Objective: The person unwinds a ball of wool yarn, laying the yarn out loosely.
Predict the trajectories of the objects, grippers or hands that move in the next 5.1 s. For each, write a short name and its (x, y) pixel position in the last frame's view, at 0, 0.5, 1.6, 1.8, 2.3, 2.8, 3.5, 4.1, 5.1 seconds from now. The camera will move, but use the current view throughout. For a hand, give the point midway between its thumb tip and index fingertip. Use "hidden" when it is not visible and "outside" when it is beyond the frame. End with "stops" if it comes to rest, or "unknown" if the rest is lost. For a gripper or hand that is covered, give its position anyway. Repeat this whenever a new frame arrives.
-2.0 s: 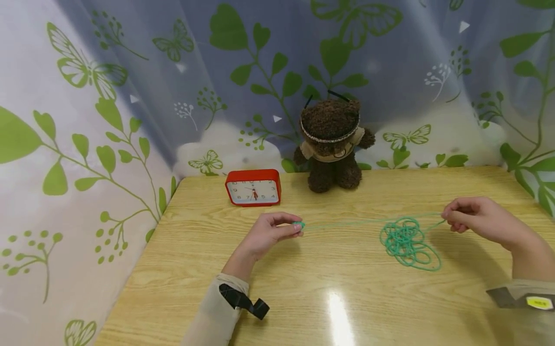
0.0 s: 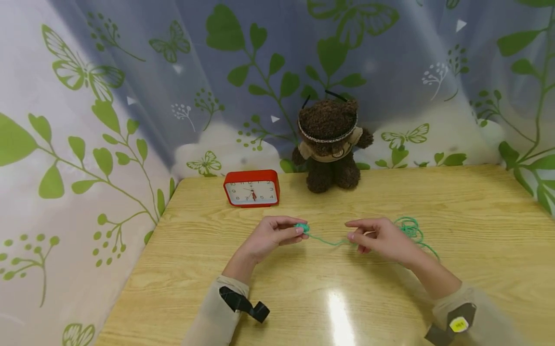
small ball of green yarn: (303, 229) (303, 228) (304, 230) (305, 233) (301, 233) (298, 225) (292, 222) stops
left hand: (303, 224) (303, 224) (304, 227) (304, 229) (304, 228) (299, 224) (297, 218) (297, 220) (292, 219)
right hand: (343, 228) (329, 245) (354, 222) (357, 219) (361, 214) (368, 209) (380, 201) (392, 195) (411, 193)

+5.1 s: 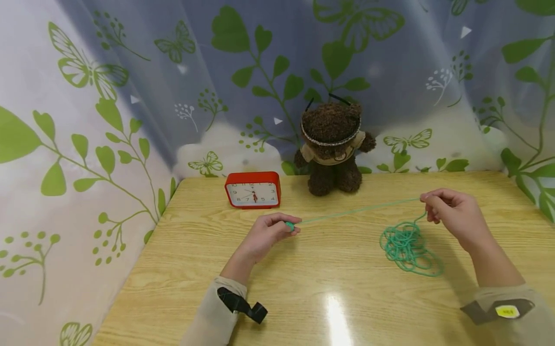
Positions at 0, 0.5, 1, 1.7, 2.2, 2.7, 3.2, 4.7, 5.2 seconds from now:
small ball of green yarn: (290, 226) (290, 222) (290, 225) (294, 229) (297, 231) (298, 232) (300, 234) (295, 229) (294, 227)
left hand: (294, 222) (294, 218) (297, 223) (301, 228) (304, 230) (304, 230) (307, 232) (300, 227) (300, 226)
right hand: (413, 198) (418, 200) (412, 225) (398, 219) (369, 221) (346, 232) (340, 247) (376, 219) (393, 211)

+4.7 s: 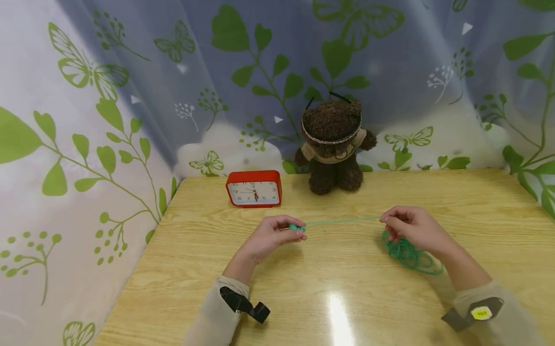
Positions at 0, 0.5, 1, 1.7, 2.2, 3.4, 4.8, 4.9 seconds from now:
right hand: (377, 218) (394, 210) (410, 206) (430, 204) (438, 203) (390, 204) (350, 232) (355, 229)

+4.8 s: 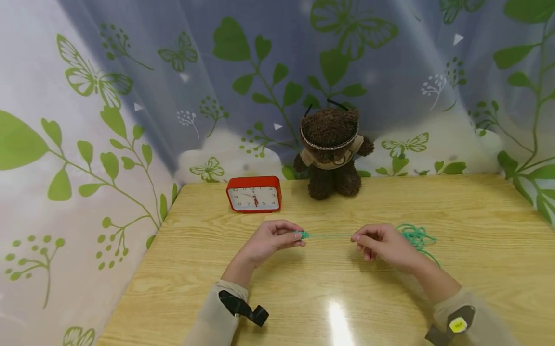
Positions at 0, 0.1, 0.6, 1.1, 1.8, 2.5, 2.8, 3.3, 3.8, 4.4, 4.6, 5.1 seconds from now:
right hand: (349, 236) (353, 233) (370, 218) (385, 211) (414, 198) (446, 189) (453, 192) (439, 207) (432, 207) (397, 202) (373, 213) (337, 240)

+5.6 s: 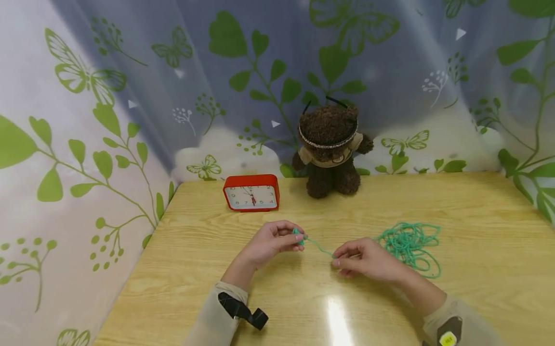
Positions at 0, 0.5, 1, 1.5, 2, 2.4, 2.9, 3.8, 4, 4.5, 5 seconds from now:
left hand: (302, 232) (300, 231) (297, 229) stops
right hand: (332, 255) (354, 230) (377, 216) (394, 207) (407, 203) (413, 200) (418, 199) (429, 195) (432, 195) (443, 194) (440, 211)

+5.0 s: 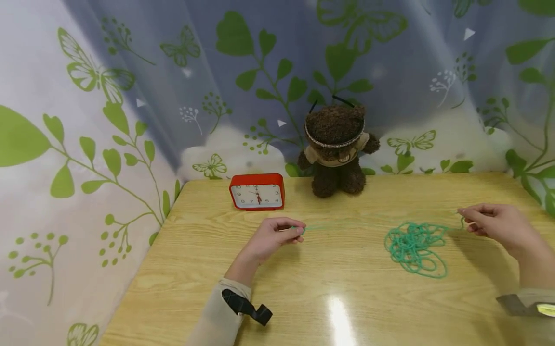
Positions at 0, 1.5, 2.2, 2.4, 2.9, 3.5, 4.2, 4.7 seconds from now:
right hand: (447, 211) (347, 239) (365, 238) (379, 230) (402, 216) (424, 208) (449, 198) (465, 192)

